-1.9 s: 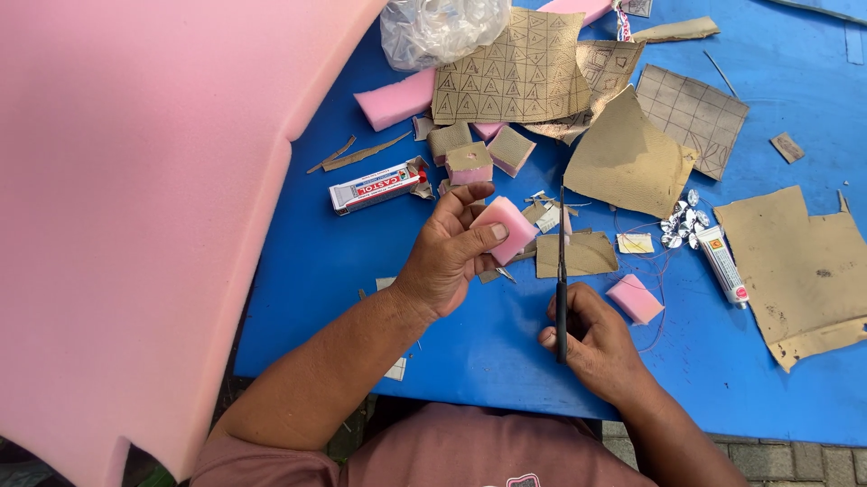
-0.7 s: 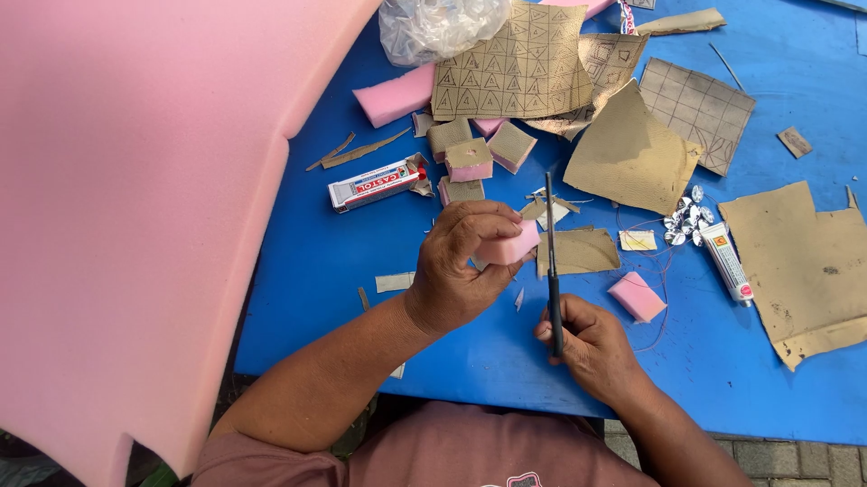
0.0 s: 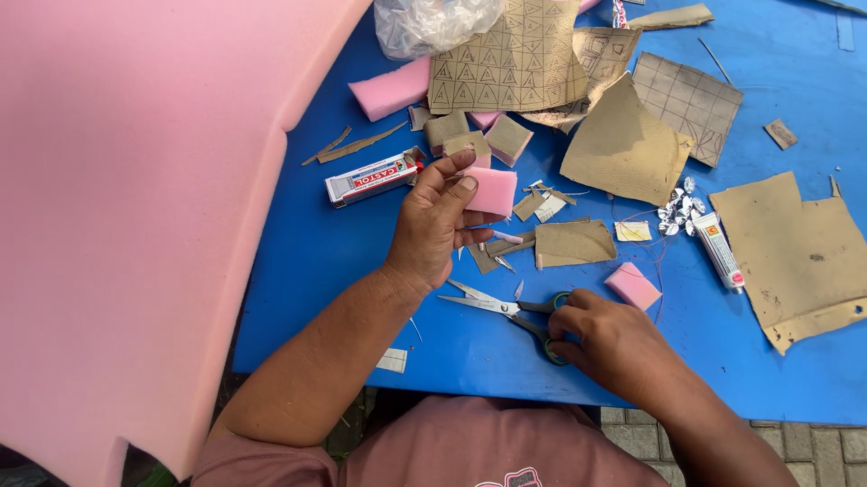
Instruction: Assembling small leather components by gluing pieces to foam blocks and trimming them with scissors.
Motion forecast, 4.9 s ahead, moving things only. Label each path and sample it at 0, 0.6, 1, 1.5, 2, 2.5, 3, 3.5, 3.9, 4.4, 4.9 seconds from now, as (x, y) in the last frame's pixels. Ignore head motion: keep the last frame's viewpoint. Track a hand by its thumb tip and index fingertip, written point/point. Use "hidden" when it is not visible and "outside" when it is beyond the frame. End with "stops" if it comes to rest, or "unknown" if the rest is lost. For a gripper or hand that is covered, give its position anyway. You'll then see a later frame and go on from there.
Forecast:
pink foam block: (489, 192) (514, 216) (532, 243) (530, 259) (529, 259) (549, 253) (544, 245) (514, 276) (547, 254) (521, 245) (498, 212)
small tan leather piece: (574, 243) (575, 221) (575, 262) (565, 265) (564, 262) (574, 264) (569, 258) (534, 248) (580, 253) (571, 238) (543, 199)
left hand: (473, 181)/(472, 157) (496, 219)/(502, 176) (524, 227)/(537, 202) (534, 243)/(545, 222) (534, 241)/(544, 224) (542, 263)/(549, 210) (544, 257)/(547, 237) (538, 238)/(524, 205) (555, 270)/(557, 236) (535, 253)/(533, 232) (505, 217)/(504, 193)
right hand: (555, 344)/(562, 339) (595, 222)/(596, 209) (577, 245)/(569, 229) (561, 248)/(564, 236) (556, 246)/(562, 234) (554, 280)/(565, 229) (555, 282)/(562, 224) (538, 273)/(524, 260) (556, 273)/(562, 241) (569, 254)/(597, 203) (555, 340)/(571, 323)

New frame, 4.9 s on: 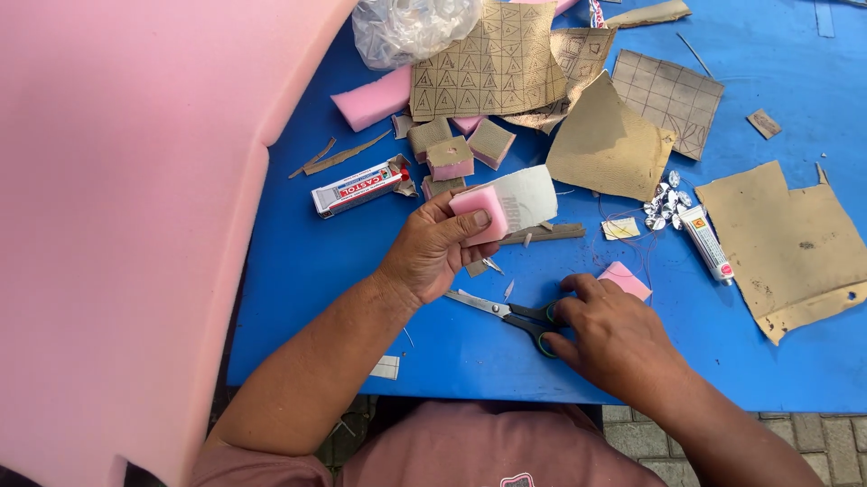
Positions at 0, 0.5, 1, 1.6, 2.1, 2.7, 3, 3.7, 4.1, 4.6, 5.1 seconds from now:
black-handled scissors: (507, 311) (595, 312) (539, 281) (536, 283) (533, 281) (532, 277) (533, 276) (530, 278) (530, 276) stops
pink foam block: (480, 214) (462, 199) (487, 227) (485, 228) (487, 230) (490, 233) (493, 237) (498, 244) stops
small tan leather piece: (522, 199) (506, 176) (538, 208) (535, 211) (539, 215) (544, 218) (547, 225) (551, 234) (549, 231) (545, 226) (537, 223)
left hand: (486, 218)/(486, 194) (468, 206)/(460, 168) (498, 241)/(491, 200) (493, 235)/(492, 201) (499, 236)/(493, 201) (500, 237)/(492, 210) (506, 241)/(498, 213) (510, 246)/(503, 217) (513, 247)/(507, 220) (510, 247)/(506, 220) (505, 239)/(504, 219)
right hand: (546, 338)/(561, 320) (616, 376)/(639, 358) (531, 344)/(548, 322) (527, 345)/(554, 336) (523, 341)/(548, 333) (522, 335)/(542, 330) (523, 335)/(541, 327) (518, 332)/(535, 334) (516, 329)/(534, 333) (523, 324)/(529, 329) (514, 325)/(525, 330)

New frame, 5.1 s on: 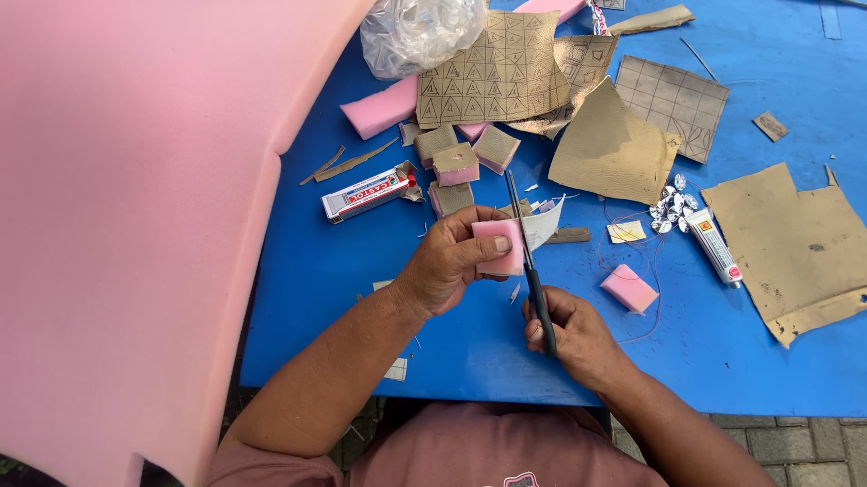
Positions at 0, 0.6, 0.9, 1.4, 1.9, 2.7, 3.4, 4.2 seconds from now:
black-handled scissors: (532, 273) (535, 267) (562, 265) (516, 299) (519, 300) (519, 300) (509, 300) (543, 273)
pink foam block: (499, 248) (498, 254) (499, 248) (459, 235) (472, 254) (496, 236) (483, 218) (483, 218)
small tan leather piece: (540, 226) (517, 229) (504, 231) (472, 242) (495, 254) (551, 233) (450, 194) (469, 214)
left hand: (508, 241)/(508, 223) (508, 246)/(510, 230) (521, 267)/(513, 229) (445, 226)/(496, 200) (478, 224)/(513, 224) (513, 234)/(513, 231) (462, 192)/(459, 184) (490, 219)/(480, 199)
right hand: (520, 327)/(530, 332) (522, 317)/(530, 331) (557, 312)/(584, 307) (551, 340)/(562, 326) (494, 281)/(500, 259) (574, 221)/(572, 216) (544, 337)/(565, 311) (542, 336)/(561, 315)

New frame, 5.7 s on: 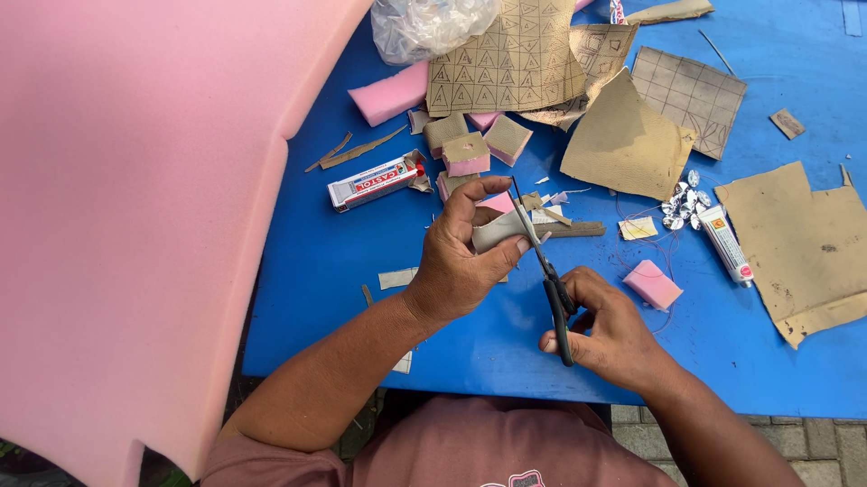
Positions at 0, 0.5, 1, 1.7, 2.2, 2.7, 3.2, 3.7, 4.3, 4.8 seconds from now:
small tan leather piece: (501, 231) (500, 232) (504, 234) (509, 235) (516, 254) (514, 263) (516, 266) (518, 269) (519, 266) (506, 239)
left hand: (525, 245)/(511, 187) (523, 243)/(517, 237) (528, 246)/(528, 243) (529, 253)/(529, 251) (518, 239)/(518, 245) (519, 244)/(519, 251) (520, 249)/(519, 256) (520, 244)/(521, 257) (517, 245)/(521, 257) (493, 241)/(520, 217)
right hand: (538, 338)/(566, 319) (535, 332)/(564, 320) (541, 341)/(565, 323) (540, 338)/(566, 325) (544, 334)/(562, 323) (536, 337)/(555, 329) (535, 335)/(554, 326) (537, 334)/(552, 323) (536, 327)/(559, 331) (586, 324)/(620, 304)

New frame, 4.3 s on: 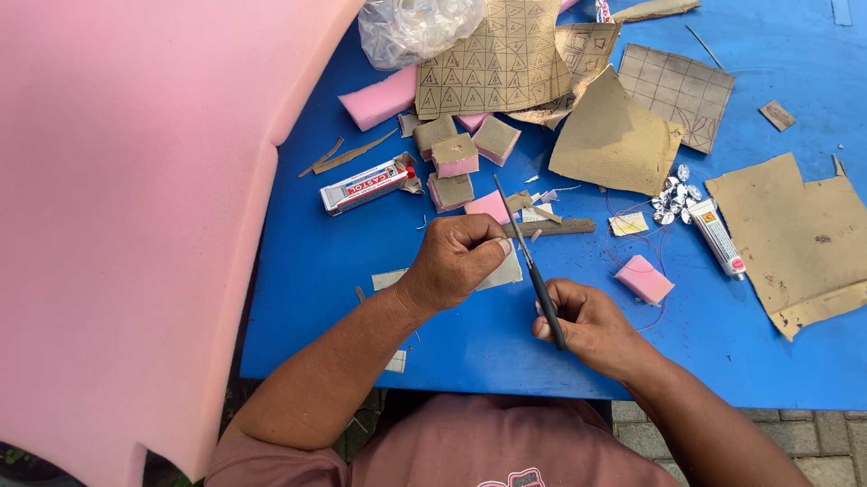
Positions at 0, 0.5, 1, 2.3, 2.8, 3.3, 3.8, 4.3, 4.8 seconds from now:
black-handled scissors: (532, 269) (555, 270) (564, 290) (567, 282) stops
pink foam block: (488, 208) (488, 208) (488, 208) (522, 252) (511, 242) (506, 242) (515, 229) (493, 226) (503, 244)
small tan leather piece: (504, 265) (493, 239) (477, 217) (562, 232) (529, 243) (524, 246) (518, 249) (512, 238) (521, 248)
Castol glue tube: (717, 237) (717, 237) (717, 237) (717, 237) (717, 237) (717, 237) (715, 227) (834, 201) (563, 273)
left hand: (502, 245)/(506, 256) (480, 242)/(507, 217) (463, 208)/(477, 180) (502, 249)/(531, 218) (506, 247)/(521, 212) (521, 248)/(524, 216) (519, 248)/(518, 215) (508, 233)/(514, 210) (517, 241)/(525, 219)
right hand: (526, 325)/(551, 329) (577, 322)/(611, 301) (601, 330)/(615, 329) (574, 234)/(580, 216) (544, 244)/(553, 232) (539, 244)/(548, 230) (705, 244)/(733, 222) (826, 221)/(825, 188) (540, 274)/(528, 258)

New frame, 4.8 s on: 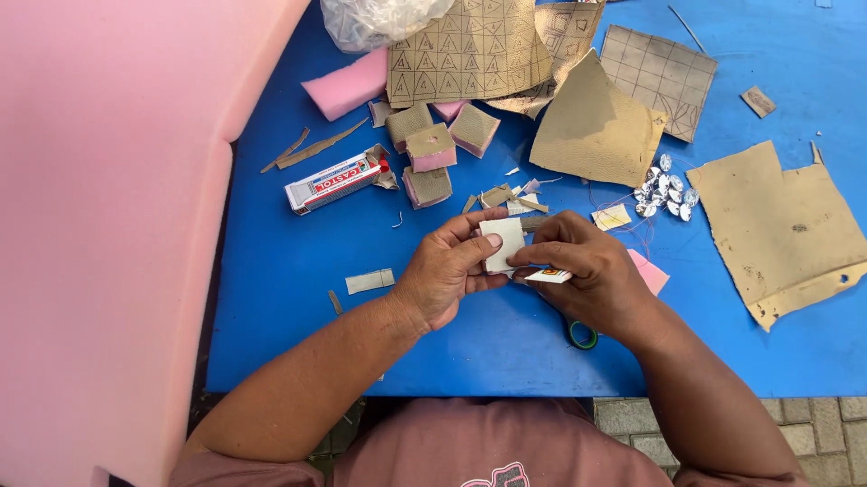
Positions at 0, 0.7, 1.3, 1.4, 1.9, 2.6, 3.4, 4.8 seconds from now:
pink foam block: (484, 246) (480, 240) (492, 245) (493, 248) (489, 244) (504, 230) (472, 237) (478, 289)
Castol glue tube: (547, 275) (584, 249) (581, 260) (578, 263) (578, 268) (566, 266) (552, 263) (571, 270)
left hand: (499, 238)/(506, 214) (501, 247)/(507, 209) (514, 255)/(517, 214) (516, 258)/(519, 215) (511, 251)/(514, 212) (502, 239)/(509, 210) (497, 228)/(489, 222) (502, 243)/(495, 245)
right hand: (523, 273)/(510, 256) (544, 254)/(543, 241) (550, 258)/(562, 242) (546, 259)/(557, 246) (540, 261)/(551, 252) (531, 261)/(539, 252) (524, 267)/(519, 261) (539, 260)/(545, 248)

